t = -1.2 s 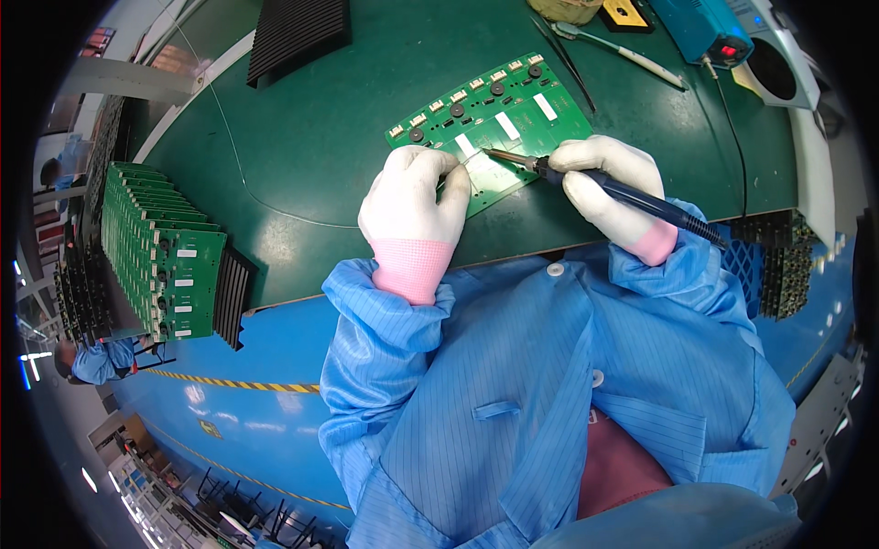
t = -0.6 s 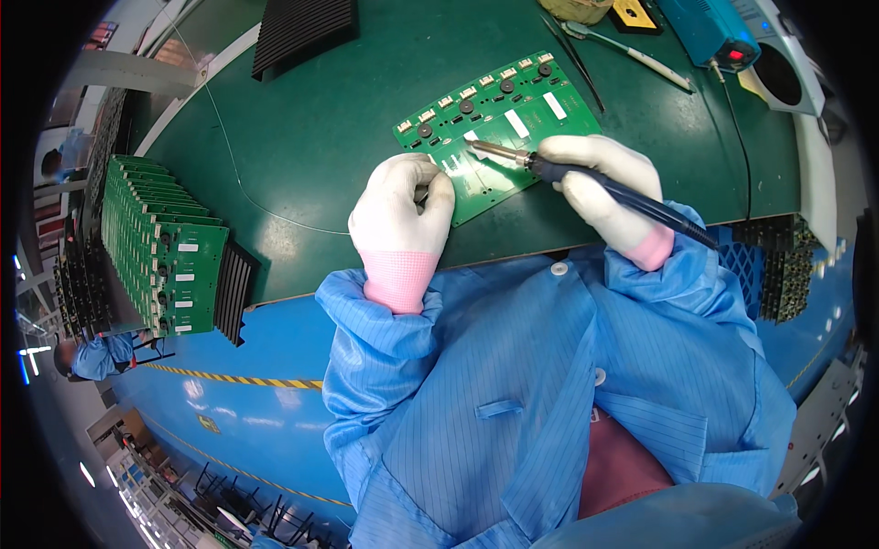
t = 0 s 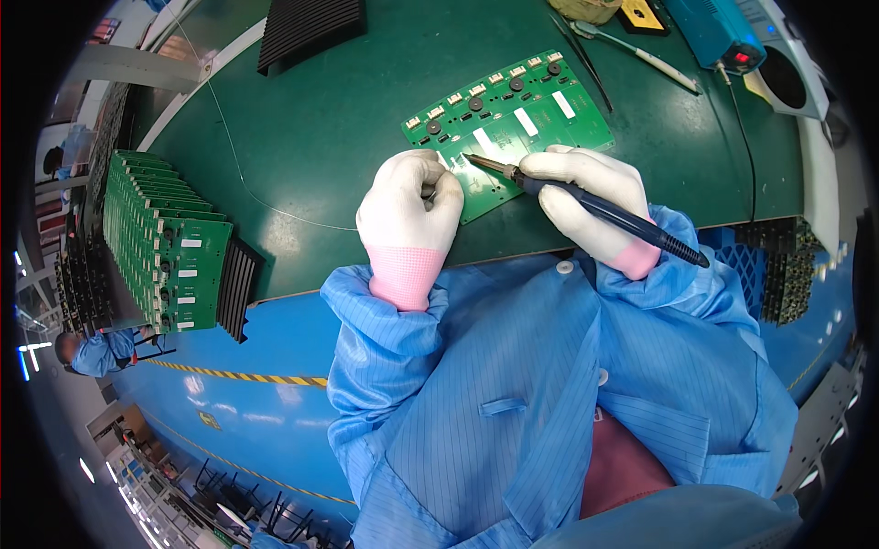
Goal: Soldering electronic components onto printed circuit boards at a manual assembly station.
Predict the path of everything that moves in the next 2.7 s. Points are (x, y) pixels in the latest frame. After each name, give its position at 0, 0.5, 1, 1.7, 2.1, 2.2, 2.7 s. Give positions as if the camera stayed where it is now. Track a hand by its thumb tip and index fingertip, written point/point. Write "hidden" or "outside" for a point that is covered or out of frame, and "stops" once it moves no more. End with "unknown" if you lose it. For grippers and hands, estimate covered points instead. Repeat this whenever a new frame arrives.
dark blue soldering iron: (586, 200) (585, 203) (584, 214) (582, 223) (591, 215) (595, 208) (583, 207)
thin silver solder wire: (308, 221) (307, 220) (305, 209) (301, 198) (295, 208) stops
left hand: (443, 187)/(437, 184) (443, 184)/(439, 182) (447, 179)/(442, 177) (450, 173)/(442, 173) (441, 173)/(437, 174) (425, 179)/(426, 181) (429, 197)/(421, 174)
right hand: (552, 202)/(530, 172) (552, 201)/(526, 172) (552, 212)/(530, 183) (554, 221)/(533, 188) (561, 216)/(539, 183) (567, 210)/(546, 177) (557, 209)/(531, 176)

